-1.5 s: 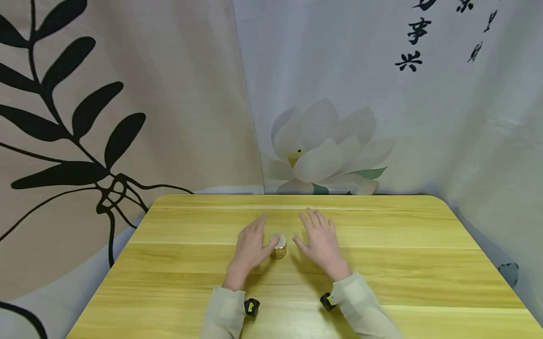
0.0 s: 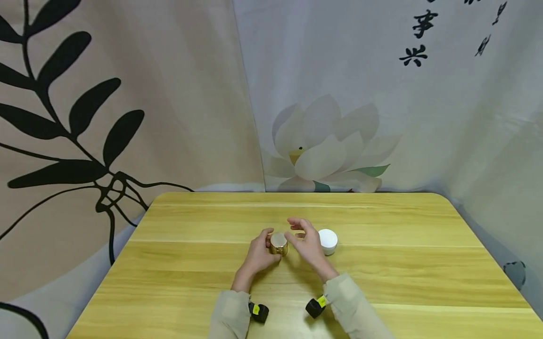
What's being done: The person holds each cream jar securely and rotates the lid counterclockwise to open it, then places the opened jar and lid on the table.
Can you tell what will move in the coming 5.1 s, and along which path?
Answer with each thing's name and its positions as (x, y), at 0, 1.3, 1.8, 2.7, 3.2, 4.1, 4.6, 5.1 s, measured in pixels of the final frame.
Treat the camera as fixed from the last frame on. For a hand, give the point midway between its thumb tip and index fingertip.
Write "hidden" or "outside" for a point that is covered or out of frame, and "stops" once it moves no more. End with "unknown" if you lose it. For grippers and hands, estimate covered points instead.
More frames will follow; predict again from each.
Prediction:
gold cream jar: (278, 248) (283, 236) (287, 227) (303, 220) (307, 221) (306, 222) (303, 222) (301, 222)
gold jar lid: (278, 240) (285, 227) (290, 218) (306, 208) (310, 209) (309, 210) (307, 210) (304, 210)
left hand: (273, 243) (280, 237) (286, 228) (300, 220) (305, 221) (304, 222) stops
right hand: (282, 227) (282, 220) (285, 215) (297, 210) (303, 209) (305, 211) (303, 209) (301, 210)

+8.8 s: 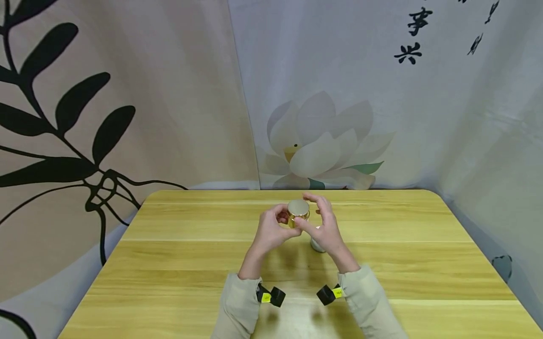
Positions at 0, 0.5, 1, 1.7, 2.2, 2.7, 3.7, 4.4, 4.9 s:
gold cream jar: (295, 220) (294, 221) (294, 221) (294, 220) (294, 220) (293, 217) (280, 216) (274, 216) (275, 216)
gold jar lid: (298, 208) (297, 209) (297, 208) (297, 209) (296, 207) (306, 202) (321, 206) (336, 210) (340, 216)
left hand: (294, 220) (293, 220) (292, 221) (292, 221) (293, 220) (290, 220) (276, 219) stops
right hand: (294, 207) (292, 208) (294, 212) (291, 210) (293, 208) (300, 202) (317, 207) (327, 211) (330, 213)

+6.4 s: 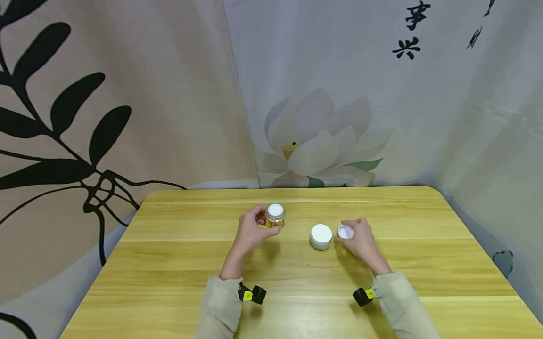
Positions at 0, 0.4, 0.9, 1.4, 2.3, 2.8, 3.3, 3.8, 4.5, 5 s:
gold cream jar: (275, 217) (275, 216) (275, 216) (275, 216) (269, 221) (266, 226) (265, 230) (263, 236) stops
left hand: (271, 219) (271, 219) (271, 219) (271, 219) (265, 224) (262, 230) (261, 234) (259, 239) stops
right hand: (336, 231) (336, 236) (336, 242) stops

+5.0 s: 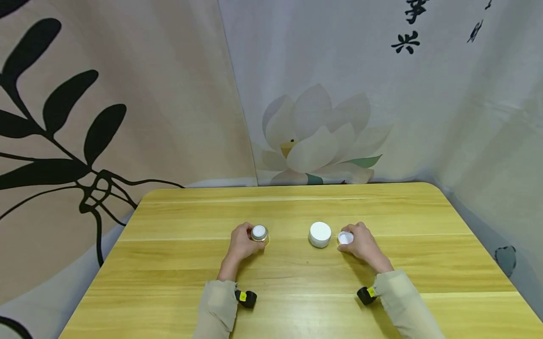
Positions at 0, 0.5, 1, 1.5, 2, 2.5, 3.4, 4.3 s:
white cream jar with lid: (320, 234) (320, 234) (320, 234) (320, 234) (320, 234) (320, 234) (312, 228) (299, 212)
left hand: (256, 238) (273, 221) (297, 227) (311, 233) (313, 233) (315, 236) (307, 229) (295, 214)

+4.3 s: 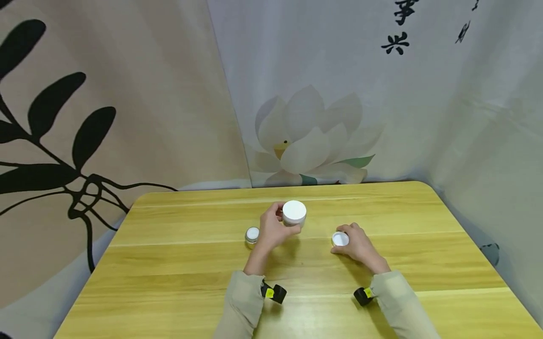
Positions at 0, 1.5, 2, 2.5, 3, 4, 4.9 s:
white cream jar with lid: (294, 214) (294, 198) (294, 198) (294, 201) stops
left hand: (289, 216) (288, 201) (288, 203) (289, 205) stops
right hand: (329, 240) (296, 197) (287, 198) stops

